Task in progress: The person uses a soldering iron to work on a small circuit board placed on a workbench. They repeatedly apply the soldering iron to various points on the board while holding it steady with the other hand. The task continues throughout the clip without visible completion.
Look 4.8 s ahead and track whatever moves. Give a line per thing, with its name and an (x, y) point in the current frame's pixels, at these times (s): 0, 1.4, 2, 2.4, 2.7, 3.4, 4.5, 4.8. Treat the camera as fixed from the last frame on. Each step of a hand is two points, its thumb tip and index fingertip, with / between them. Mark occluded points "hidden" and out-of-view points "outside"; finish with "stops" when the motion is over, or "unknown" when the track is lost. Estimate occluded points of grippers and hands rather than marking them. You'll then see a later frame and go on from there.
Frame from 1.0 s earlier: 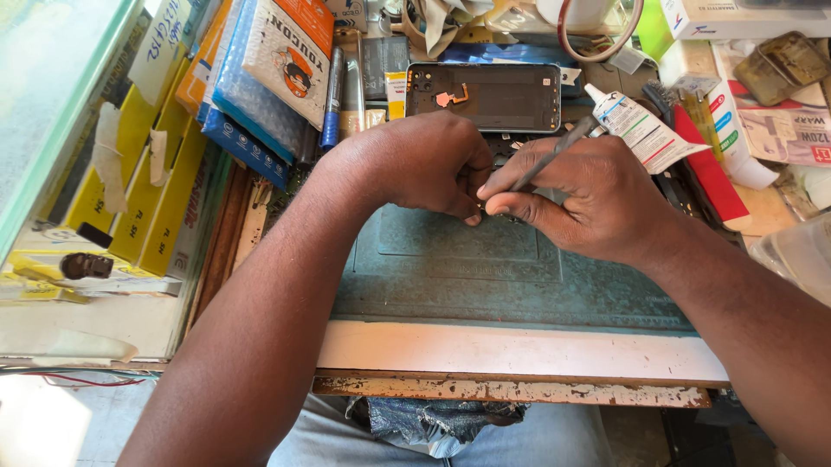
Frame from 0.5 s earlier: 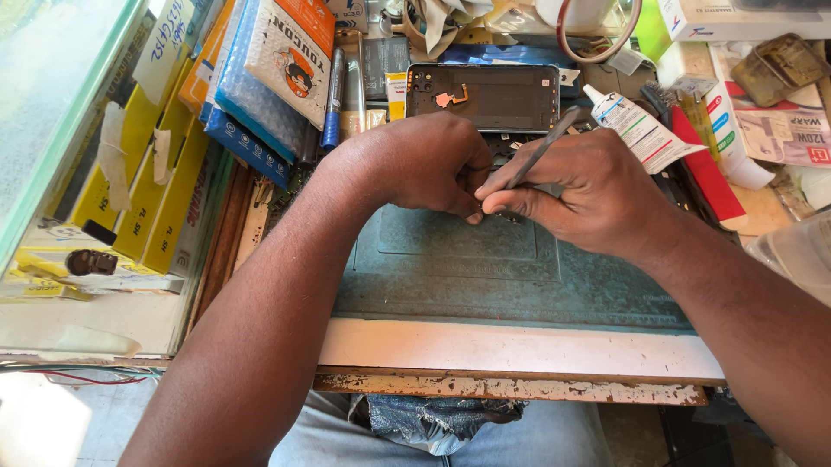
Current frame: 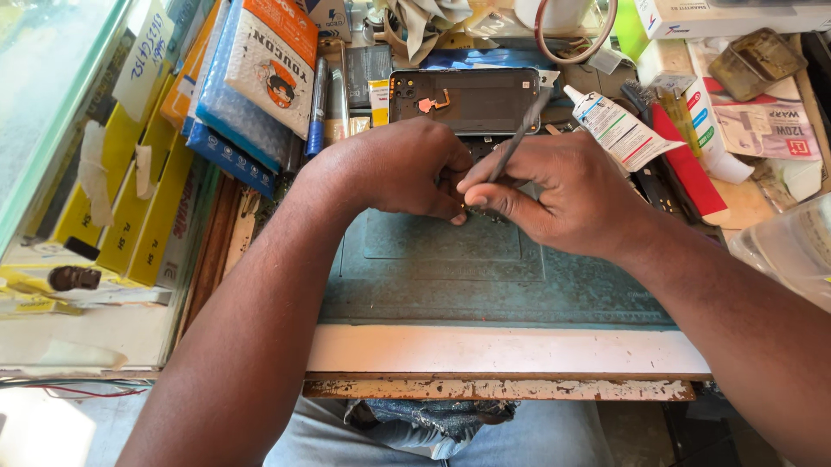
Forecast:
left hand: (455, 223)/(452, 195) (445, 239)/(446, 207) (448, 238)/(457, 205) (452, 240)/(455, 202) (452, 239)/(458, 202) (454, 246)/(455, 201) stops
right hand: (474, 198)/(470, 186) (479, 192)/(472, 181) (480, 198)/(471, 194) (477, 204)/(470, 199) (479, 202)/(473, 198) (482, 195)/(479, 190) (482, 183)/(476, 181) (481, 186)/(474, 185)

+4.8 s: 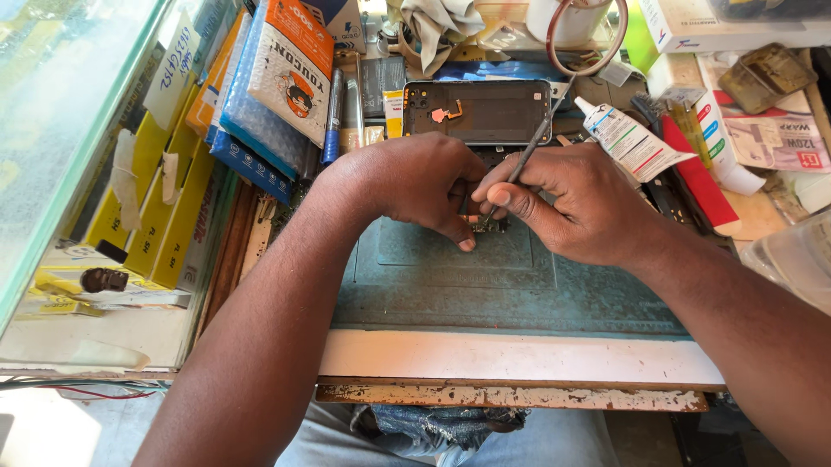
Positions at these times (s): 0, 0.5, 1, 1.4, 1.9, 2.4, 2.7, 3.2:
dark metal tweezers: (527, 154) (524, 159) (530, 160) (536, 157) (517, 160) (526, 151) (526, 145) (548, 135)
left hand: (467, 255)/(469, 209) (470, 245)/(469, 203) (467, 245)/(459, 208) (481, 261)/(481, 194) (472, 261)/(467, 194) (467, 256)/(469, 195) (452, 245)/(452, 198) (425, 233)/(412, 208)
right hand: (492, 194)/(485, 193) (490, 202)/(485, 190) (492, 199)/(493, 174) (503, 177)/(508, 155) (495, 184)/(495, 161) (498, 182)/(500, 164) (498, 188)/(499, 174) (505, 181)/(503, 166)

